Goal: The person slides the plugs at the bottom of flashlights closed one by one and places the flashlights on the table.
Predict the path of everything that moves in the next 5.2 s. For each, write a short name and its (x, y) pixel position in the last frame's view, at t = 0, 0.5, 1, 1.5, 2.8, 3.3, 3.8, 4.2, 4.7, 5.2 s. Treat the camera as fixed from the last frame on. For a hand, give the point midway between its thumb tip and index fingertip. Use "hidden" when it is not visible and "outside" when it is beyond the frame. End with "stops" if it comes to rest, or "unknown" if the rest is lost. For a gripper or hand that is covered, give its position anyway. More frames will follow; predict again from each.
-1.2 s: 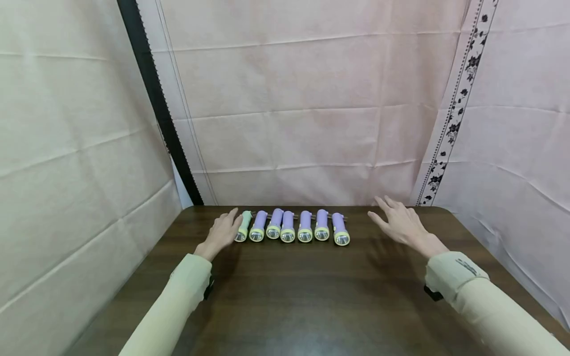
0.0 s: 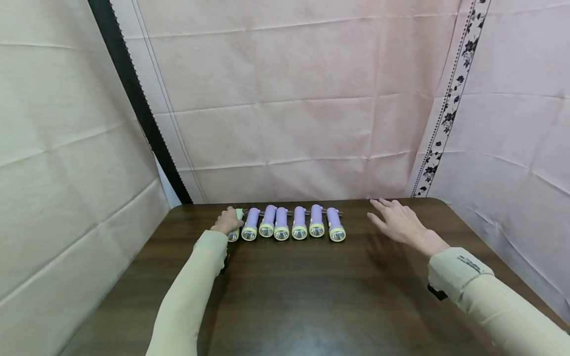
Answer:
mint green flashlight: (236, 224) (233, 225) (231, 217) (234, 220) (260, 225) (267, 226) (274, 226) (279, 226) (284, 228) (287, 228)
left hand: (235, 218) (232, 221) (230, 213) (235, 216) (263, 218) (270, 219) (278, 219) (282, 219) (286, 220) (291, 222)
right hand: (368, 207) (369, 208) (364, 203) (359, 203) (335, 207) (330, 209) (325, 210) (322, 211) stops

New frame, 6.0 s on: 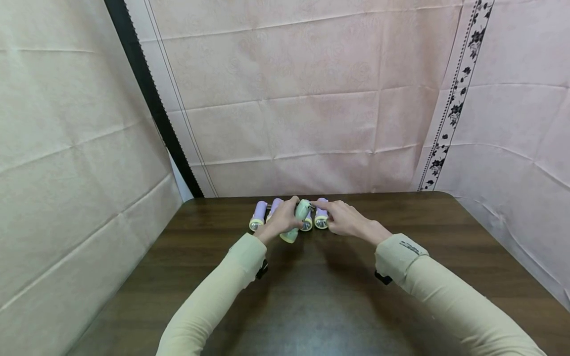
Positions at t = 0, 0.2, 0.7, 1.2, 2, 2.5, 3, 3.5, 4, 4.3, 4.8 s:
mint green flashlight: (297, 221) (296, 221) (300, 221) (305, 218) (293, 218) (274, 237) (269, 246) (270, 243) stops
left hand: (300, 215) (300, 215) (304, 215) (308, 215) (287, 214) (271, 230) (268, 237) (268, 237) (258, 214) (258, 208) (260, 207)
right hand: (319, 211) (319, 211) (318, 211) (320, 209) (320, 210) (324, 212) (326, 215) (329, 216) (331, 216) stops

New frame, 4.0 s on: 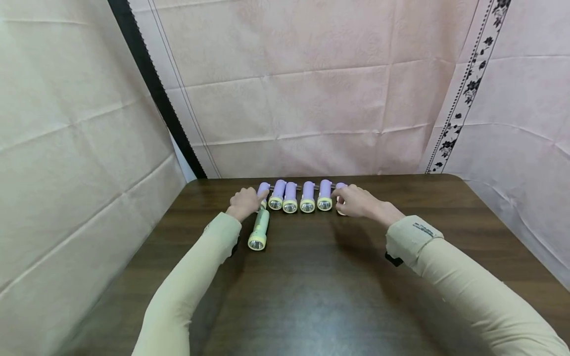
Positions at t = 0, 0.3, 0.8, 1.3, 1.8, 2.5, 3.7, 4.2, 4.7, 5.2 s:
purple flashlight: (262, 195) (262, 197) (263, 197) (259, 195) (260, 185) (274, 183) (301, 188) (305, 188) (309, 190) (312, 191)
left hand: (259, 198) (259, 191) (262, 191) (258, 191) (259, 185) (274, 182) (301, 187) (307, 187) (310, 188) (313, 191)
right hand: (333, 202) (335, 203) (337, 203) (339, 202) (338, 194) (336, 191) (331, 188) stops

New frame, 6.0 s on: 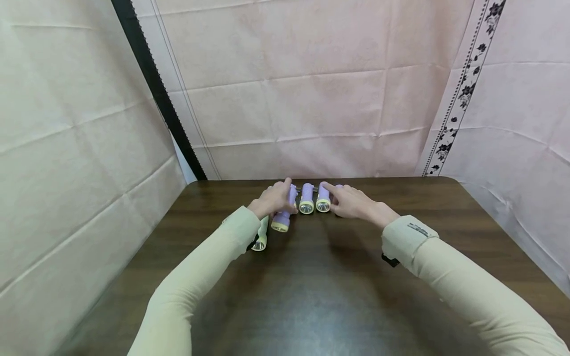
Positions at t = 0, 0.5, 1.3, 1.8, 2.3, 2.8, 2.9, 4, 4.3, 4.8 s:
purple flashlight: (285, 211) (276, 228) stops
purple flashlight: (275, 195) (275, 195) (275, 195) (275, 195) (277, 189) (276, 192) (275, 191) (273, 182) (277, 182) (287, 184)
left hand: (292, 201) (283, 218) (283, 227) (275, 196) (274, 191) (276, 193) (274, 192) (274, 182) (277, 180) (287, 183)
right hand: (324, 194) (328, 201) (328, 205) (333, 204) (334, 204) (336, 204) (337, 203) (336, 188) (335, 188) (330, 188)

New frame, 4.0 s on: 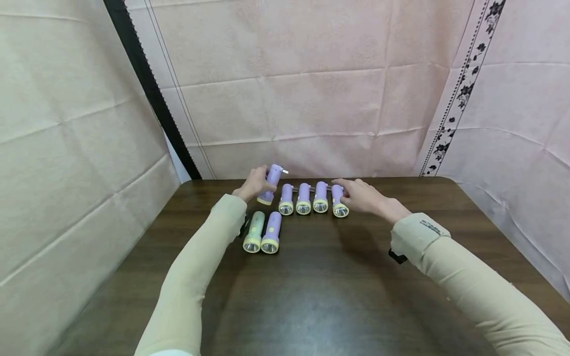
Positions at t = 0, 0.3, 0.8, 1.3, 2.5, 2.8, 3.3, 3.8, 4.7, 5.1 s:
purple flashlight: (271, 184) (274, 184) (284, 185) (296, 184) (310, 189) (303, 200) (291, 230) (290, 235) stops
left hand: (271, 182) (274, 181) (284, 183) (295, 184) (311, 188) (308, 193) (295, 220) (293, 227) (285, 192) (289, 195)

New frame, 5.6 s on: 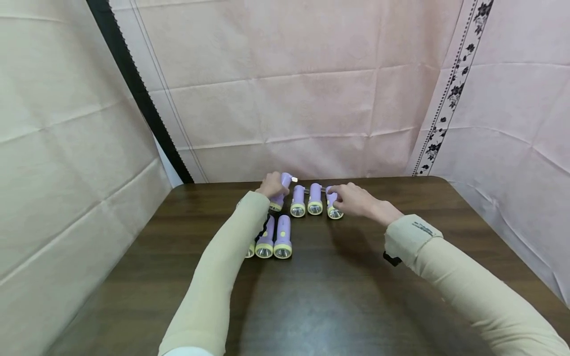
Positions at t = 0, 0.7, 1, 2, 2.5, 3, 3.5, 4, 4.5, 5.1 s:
purple flashlight: (281, 192) (290, 188) (295, 191) (300, 198) (299, 233) stops
purple flashlight: (298, 201) (298, 201) (298, 201) (298, 201) (298, 201) (298, 201) (297, 206) (295, 202) (294, 183) (297, 183)
left hand: (282, 189) (290, 186) (297, 188) (303, 194) (305, 215) (305, 232) (304, 198) (299, 192) (297, 178) (305, 178)
right hand: (330, 197) (322, 190) (317, 190) (312, 192) (314, 190) (322, 192) (327, 190) (334, 192) (328, 183) (318, 182)

